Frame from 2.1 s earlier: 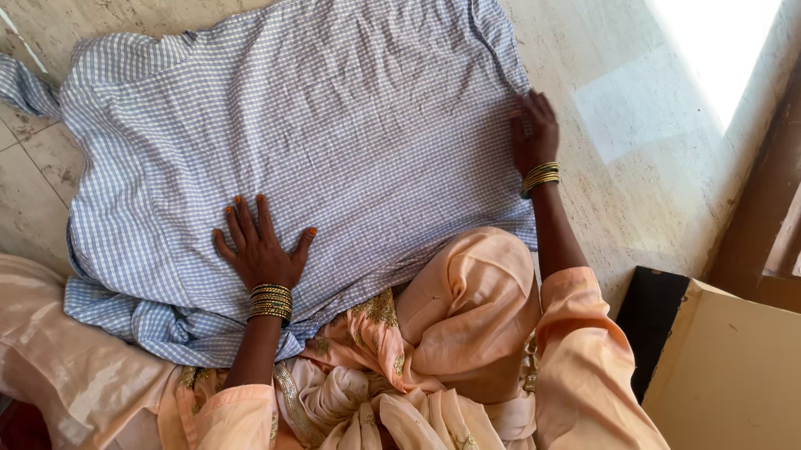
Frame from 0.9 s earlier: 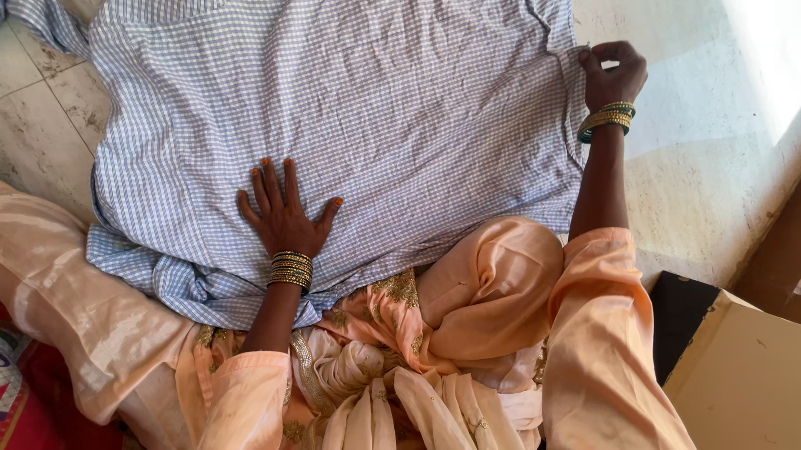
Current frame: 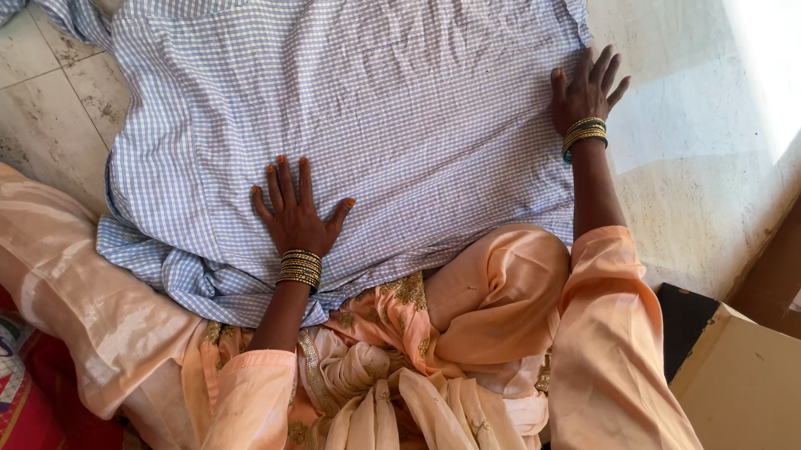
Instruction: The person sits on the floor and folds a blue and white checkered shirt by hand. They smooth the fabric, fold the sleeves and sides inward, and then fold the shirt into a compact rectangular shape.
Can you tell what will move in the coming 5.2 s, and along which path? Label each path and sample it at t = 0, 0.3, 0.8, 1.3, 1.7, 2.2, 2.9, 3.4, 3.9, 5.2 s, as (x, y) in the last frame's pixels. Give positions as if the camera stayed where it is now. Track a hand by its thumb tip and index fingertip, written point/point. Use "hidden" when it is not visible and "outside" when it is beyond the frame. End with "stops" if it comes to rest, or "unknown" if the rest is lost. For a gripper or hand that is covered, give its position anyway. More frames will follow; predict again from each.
blue and white checkered shirt: (350, 131) (355, 130) (360, 131) (366, 132) (358, 118) (356, 118) (365, 128) (360, 136) (387, 103) (365, 92)
left hand: (351, 200)/(300, 159) (351, 200)/(302, 160) (356, 201)/(306, 159) (347, 201)/(298, 161) (274, 173)/(236, 149) (168, 134)/(159, 152) (135, 155)/(143, 137) (293, 189)/(236, 158) (332, 219)/(288, 181) (385, 82)/(353, 37)
right hand: (552, 69)/(592, 41) (494, 80)/(530, 40) (560, 97)/(606, 69) (332, 186)/(329, 137) (347, 160)/(360, 110) (350, 157)/(364, 106) (353, 158)/(368, 106) (348, 171)/(355, 118) (343, 197)/(343, 172) (386, 75)/(403, 19)

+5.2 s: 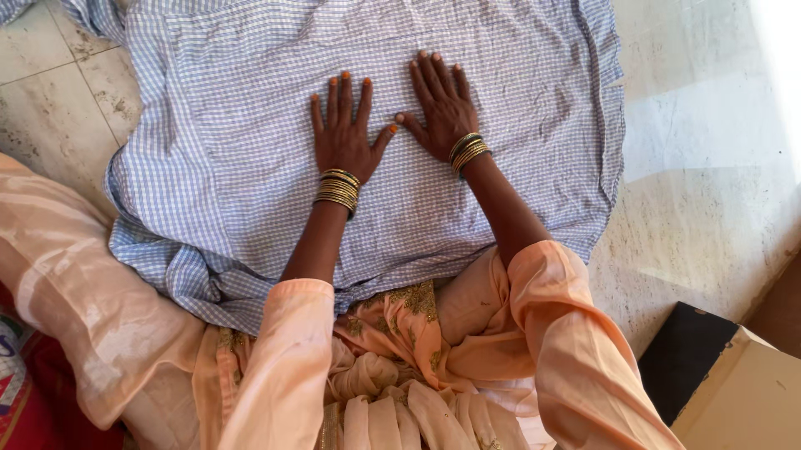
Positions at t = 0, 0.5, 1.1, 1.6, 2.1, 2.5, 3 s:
blue and white checkered shirt: (376, 131) (392, 135) (391, 145) (392, 150) (391, 141) (391, 145) (392, 134)
left hand: (395, 123)/(365, 78) (314, 95)/(256, 54) (366, 174)/(330, 129) (361, 176)/(319, 135) (335, 271)/(291, 230) (333, 290)/(293, 242) (411, 107)/(397, 71)
right hand: (397, 115)/(417, 61) (551, 43)/(604, 15) (444, 147)/(465, 98) (563, 133)/(602, 102) (579, 249)/(575, 230) (580, 278)/(578, 258) (414, 120)/(421, 75)

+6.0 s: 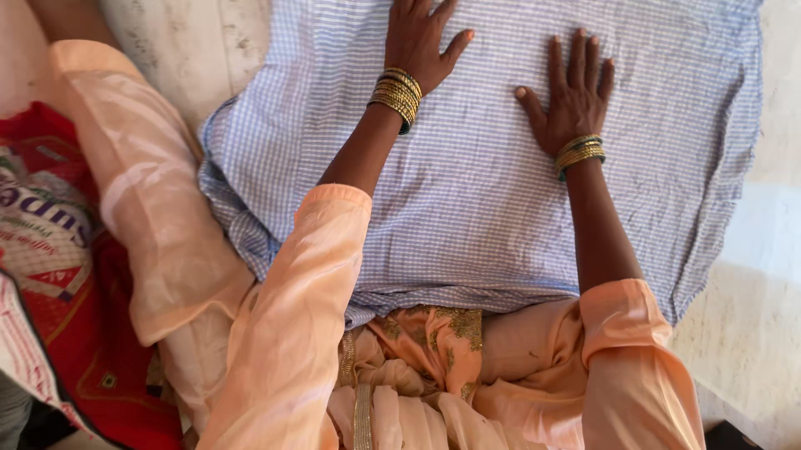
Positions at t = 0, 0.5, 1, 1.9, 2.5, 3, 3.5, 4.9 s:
blue and white checkered shirt: (488, 144) (492, 145) (498, 148) (489, 149) (487, 168) (498, 168) (496, 163) (489, 187)
left hand: (462, 24)/outside outside unknown
right hand: (518, 89)/(559, 41) (520, 91)/(560, 47) (529, 90)/(568, 46) (512, 159)/(544, 113) (612, 212)/(611, 199) (620, 255)/(658, 212) (690, 265)/(743, 245) (657, 349)/(669, 329)

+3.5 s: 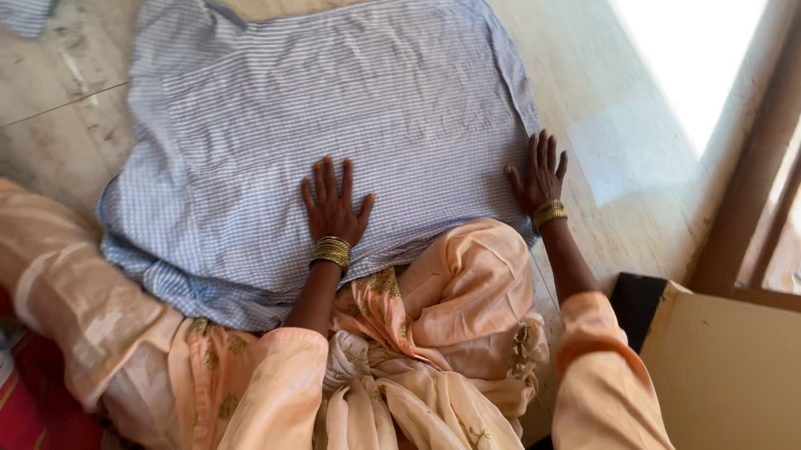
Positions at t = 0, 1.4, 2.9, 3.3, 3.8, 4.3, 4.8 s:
blue and white checkered shirt: (325, 144) (319, 163) (345, 133) (334, 121) (328, 127) (323, 137) (313, 132)
left hand: (372, 194)/(346, 160) (280, 315)/(257, 296) (279, 189)/(262, 173) (349, 206)/(326, 183) (352, 198)/(324, 170) stops
right hand: (508, 168)/(536, 139) (517, 243)/(518, 223) (452, 132)/(464, 111) (417, 149)/(426, 128) (430, 123)/(458, 98) (402, 139)/(427, 107) (436, 121)/(461, 91)

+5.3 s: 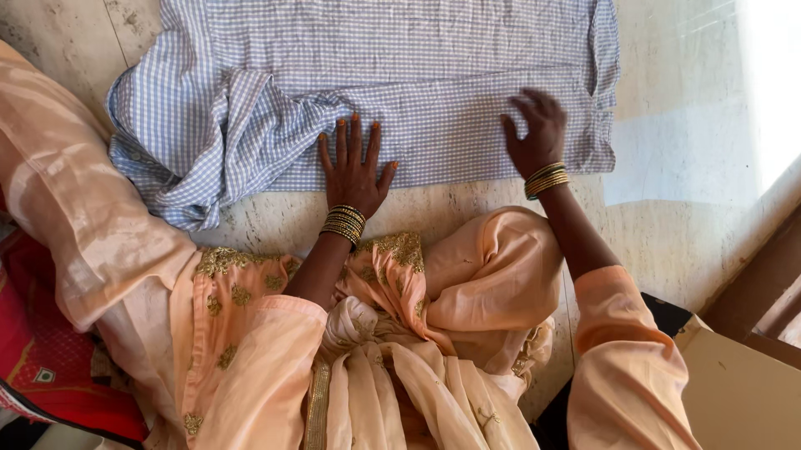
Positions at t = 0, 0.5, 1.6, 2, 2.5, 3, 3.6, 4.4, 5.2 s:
blue and white checkered shirt: (369, 81) (364, 87) (360, 82) (357, 85) (363, 80) (403, 64) (415, 58) (425, 66) (430, 63)
left hand: (391, 164)/(379, 127) (407, 200)/(416, 188) (427, 180)/(412, 139) (426, 181)/(407, 140) (429, 180)/(413, 140) (432, 181)/(417, 139) (197, 108)/(180, 112) (192, 168)/(107, 129) outside
right hand: (505, 122)/(514, 105) (494, 183)/(488, 182) (511, 169)/(510, 166) (480, 165)/(490, 128) (551, 130)/(590, 104) (435, 115)/(460, 80) (396, 142)/(408, 109) stops

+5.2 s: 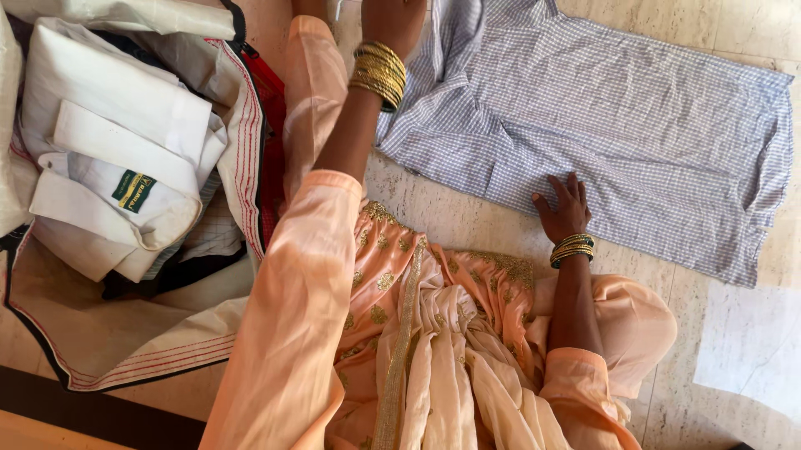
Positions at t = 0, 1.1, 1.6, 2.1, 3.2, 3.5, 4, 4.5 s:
blue and white checkered shirt: (588, 138) (568, 143) (566, 142) (548, 142) stops
left hand: outside/(412, 1) (382, 132)/(373, 132) (520, 179)/(516, 145) (518, 181)/(508, 146) stops
right hand: (533, 197)/(550, 178) (572, 170)/(593, 153) (518, 196)/(545, 165) (637, 194)/(673, 169) (608, 201)/(639, 170) (682, 208)/(730, 191) (672, 225)/(723, 208) (667, 226)/(720, 209)

